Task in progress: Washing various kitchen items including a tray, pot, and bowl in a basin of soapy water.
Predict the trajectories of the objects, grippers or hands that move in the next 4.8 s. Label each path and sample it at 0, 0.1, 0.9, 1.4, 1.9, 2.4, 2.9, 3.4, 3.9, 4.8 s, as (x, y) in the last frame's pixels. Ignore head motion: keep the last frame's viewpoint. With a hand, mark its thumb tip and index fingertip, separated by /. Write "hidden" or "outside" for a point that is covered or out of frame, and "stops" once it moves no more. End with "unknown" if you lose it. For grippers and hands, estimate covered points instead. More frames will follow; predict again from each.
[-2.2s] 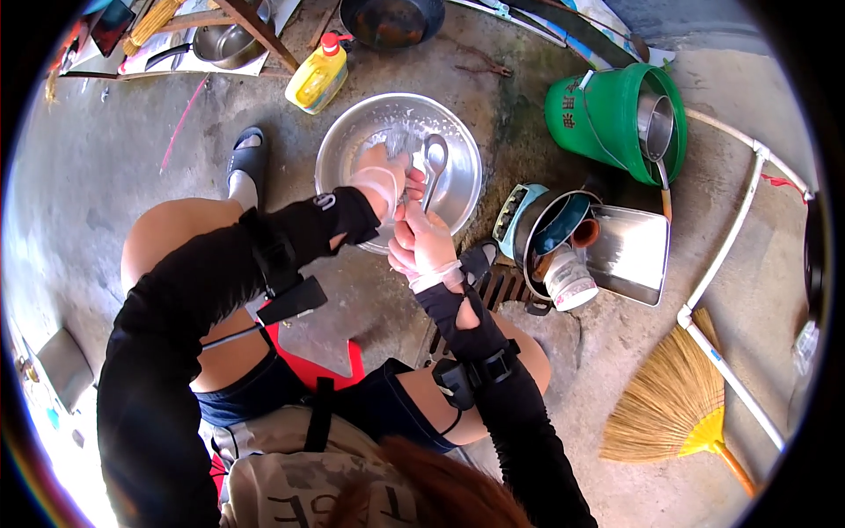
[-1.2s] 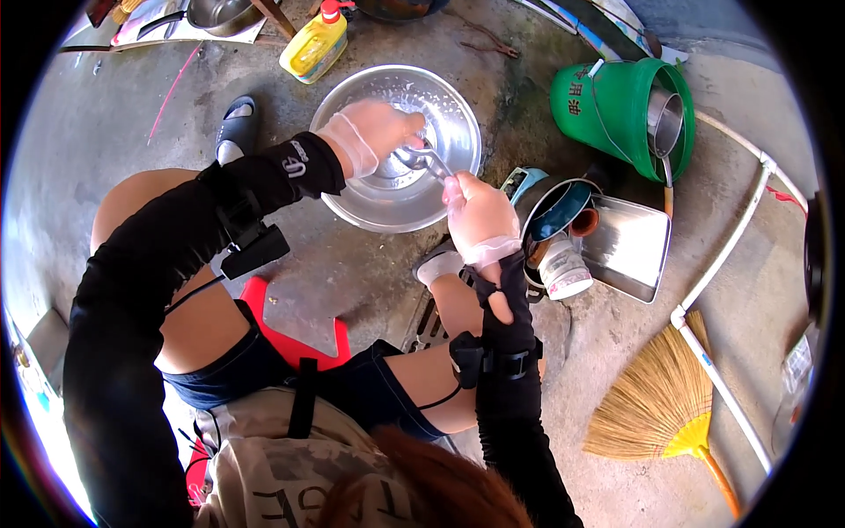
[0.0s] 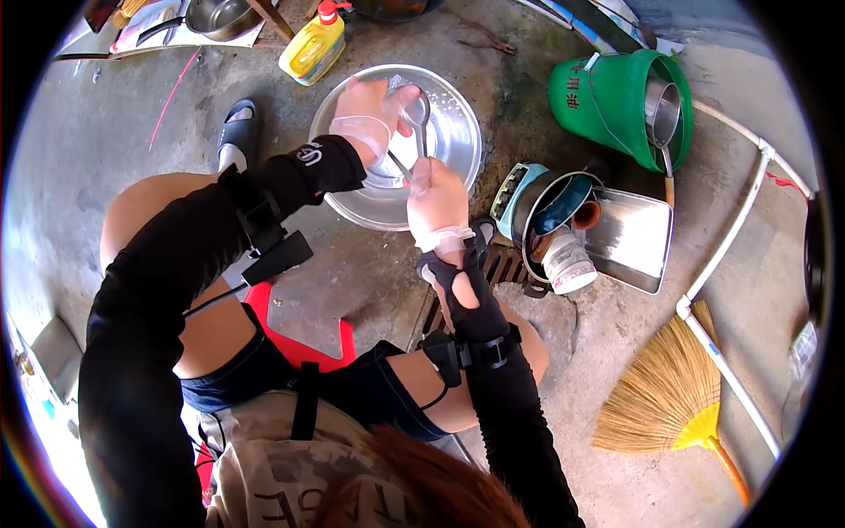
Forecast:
metal spoons: (419, 125) (423, 122) (404, 137) (582, 225) hidden hidden hidden hidden hidden hidden
grey scrubbing cloth: (396, 92) (399, 87) (367, 90) (348, 138) (351, 123) (361, 130) (356, 122) (377, 132) (387, 138) (383, 153)
steel ladle with wooden handle: (663, 114) (663, 114) (663, 114) (663, 114) (663, 114) (659, 112) (642, 103) (656, 114) (668, 108) (689, 130)
left hand: (419, 94)/(397, 111) (415, 83)/(392, 98) (386, 91)/(375, 90) (360, 132)/(369, 131) (384, 119)/(390, 121) (370, 119)/(376, 120) (373, 120)/(378, 119) (382, 126)/(390, 127) (401, 129)/(404, 131) (395, 144)/(404, 148)
right hand: (420, 161)/(416, 176) (423, 160)/(417, 174) (404, 185)/(393, 202) (573, 236)/(568, 233) (646, 208)/(637, 212) (679, 178)/(682, 181) (686, 172)/(691, 170) (679, 184)/(684, 183) (646, 148)/(650, 148) (689, 179)/(691, 196)

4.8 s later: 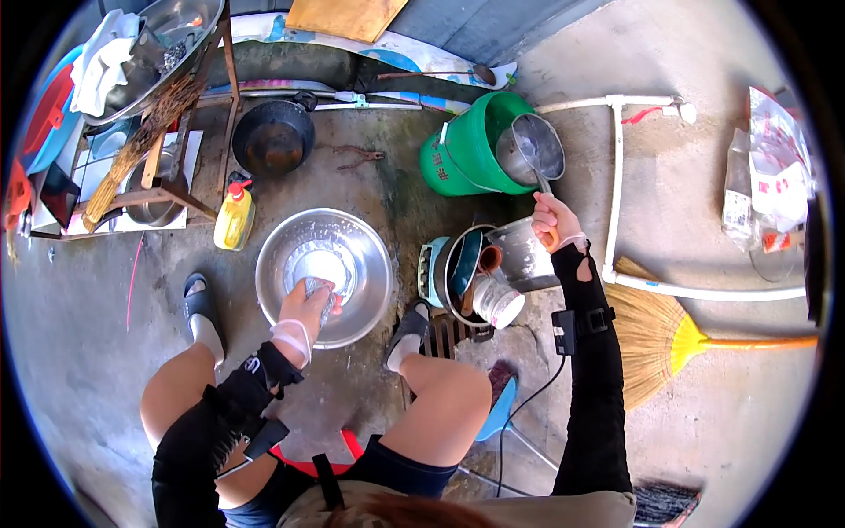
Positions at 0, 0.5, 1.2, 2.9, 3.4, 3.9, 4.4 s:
grey scrubbing cloth: (319, 293) (284, 283) (279, 281) (323, 331) (308, 271) (334, 313) (299, 269)
steel ladle with wooden handle: (532, 149) (404, 262) (394, 307) (548, 153) hidden hidden hidden
left hand: (325, 285)/(331, 284) (287, 268)/(294, 263) (278, 266)/(288, 260) (349, 321)/(349, 327) (313, 298)/(326, 279) (345, 312)/(339, 308) (290, 291)/(305, 277)
right hand: (542, 190)/(549, 201) (436, 326)/(432, 330) (382, 361)/(387, 358) (389, 298)/(384, 293) (349, 316)/(331, 310) (342, 311)/(331, 302) (380, 315)/(385, 309)

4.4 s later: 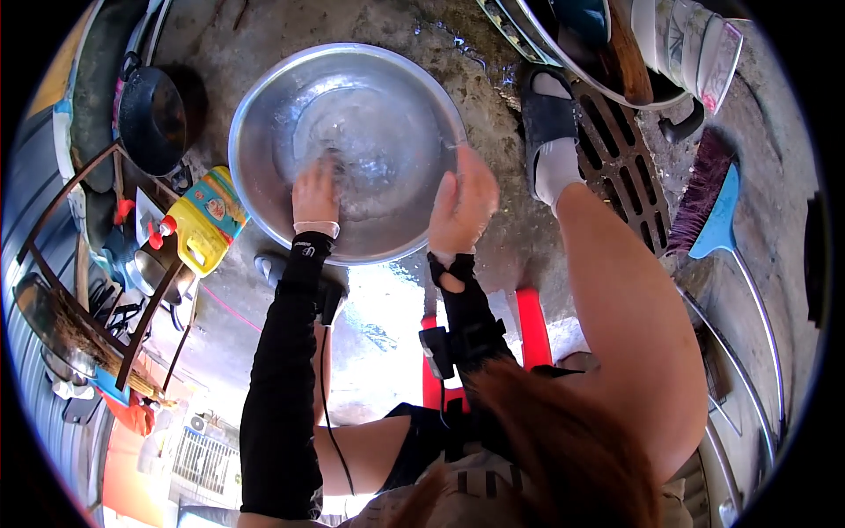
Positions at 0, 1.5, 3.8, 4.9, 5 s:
grey scrubbing cloth: (327, 161) hidden hidden (362, 145) (328, 133)
large steel basin: (349, 153) (344, 170) (353, 172) stops
left hand: (343, 191)/(343, 163) (281, 231)/(290, 208) (299, 200)/(298, 196) (369, 170)/(380, 156) (336, 162)/(344, 147)
right hand: (459, 169)/(463, 147) (439, 203)/(462, 194) (440, 205)/(461, 198) (459, 190)/(476, 184) (454, 192)/(471, 186)

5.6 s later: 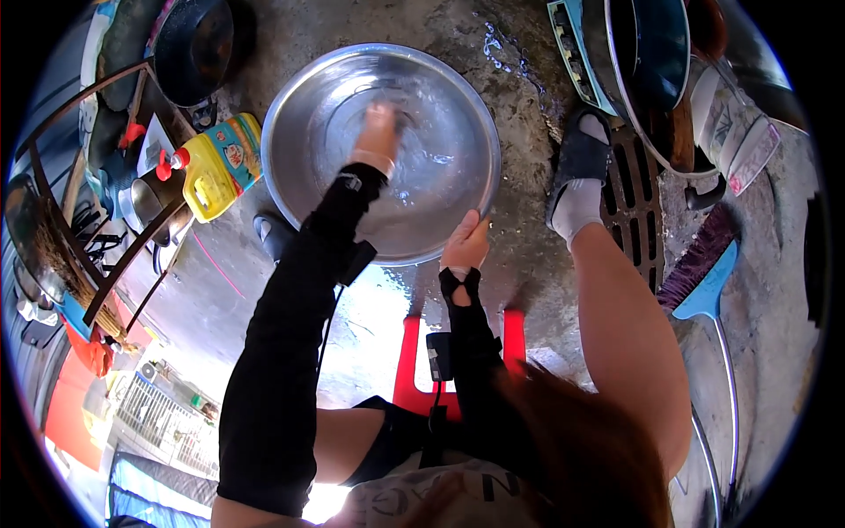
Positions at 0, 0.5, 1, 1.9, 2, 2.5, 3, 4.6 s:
grey scrubbing cloth: (393, 117) (406, 144) (449, 210) hidden hidden hidden hidden (425, 193)
large steel basin: (380, 154) (378, 155) (375, 154) (383, 162) (385, 172) (370, 258) (418, 293) (437, 360)
left hand: (398, 126)/(396, 106) (408, 154)/(413, 147) (444, 209)/(442, 196) (303, 199)/(298, 196) (291, 202)/(279, 203) (283, 277)/(272, 257) (448, 298)/(421, 277) (295, 269)/(228, 244)
right hand: (538, 174)/(547, 174) (543, 172)/(548, 172) (512, 180)/(513, 178) (479, 212)/(498, 197) (481, 222)/(501, 208) (465, 280)/(482, 263) (447, 294)/(451, 277) unknown

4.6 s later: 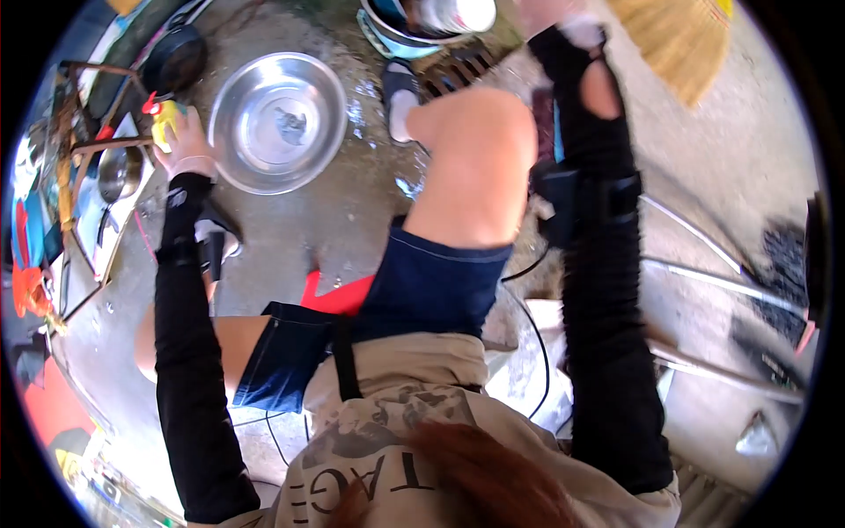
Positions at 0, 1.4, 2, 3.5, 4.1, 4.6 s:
left hand: (211, 145)/(179, 123) (239, 126)/(240, 114) (348, 120)/(372, 100) (490, 378)/(492, 371) (468, 390)/(476, 380) (496, 388)/(501, 381)
right hand: outside (482, 468)/(472, 471) (530, 456)/(541, 460) (450, 343)/(448, 328) (464, 346)/(468, 331) (475, 391)/(478, 378)

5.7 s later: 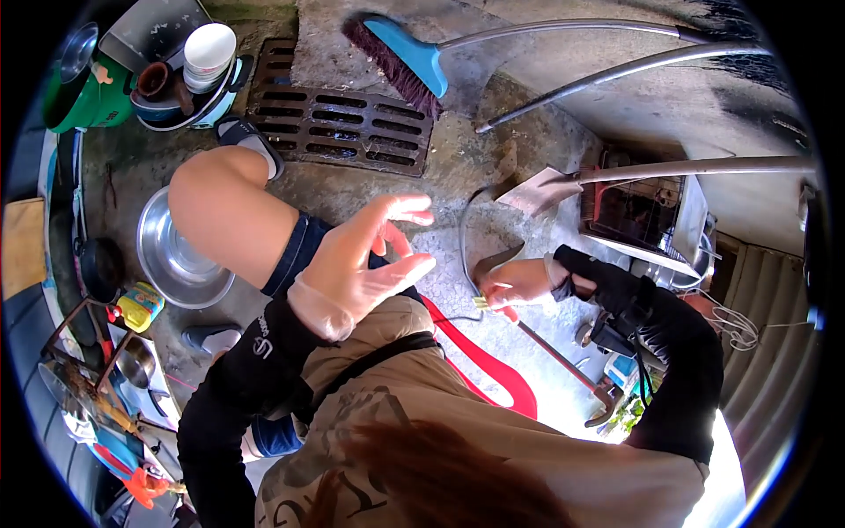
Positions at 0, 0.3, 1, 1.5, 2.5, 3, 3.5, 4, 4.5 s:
left hand: (424, 263)/(427, 210) (436, 302)/(442, 273) (457, 399)/(460, 393) (489, 351)/(484, 345) (325, 267)/(316, 268) (309, 419)/(305, 412) (261, 386)/(260, 385) (154, 303)/(167, 294) (138, 295)/(149, 284)
right hand: (490, 301)/(499, 305) (467, 294)/(460, 292) (518, 350)/(523, 355) (505, 364)/(510, 375) (499, 195)/(513, 188) (187, 87)/(193, 70) (91, 187)/(93, 179) (83, 82)/(90, 83) (79, 83)/(82, 84)

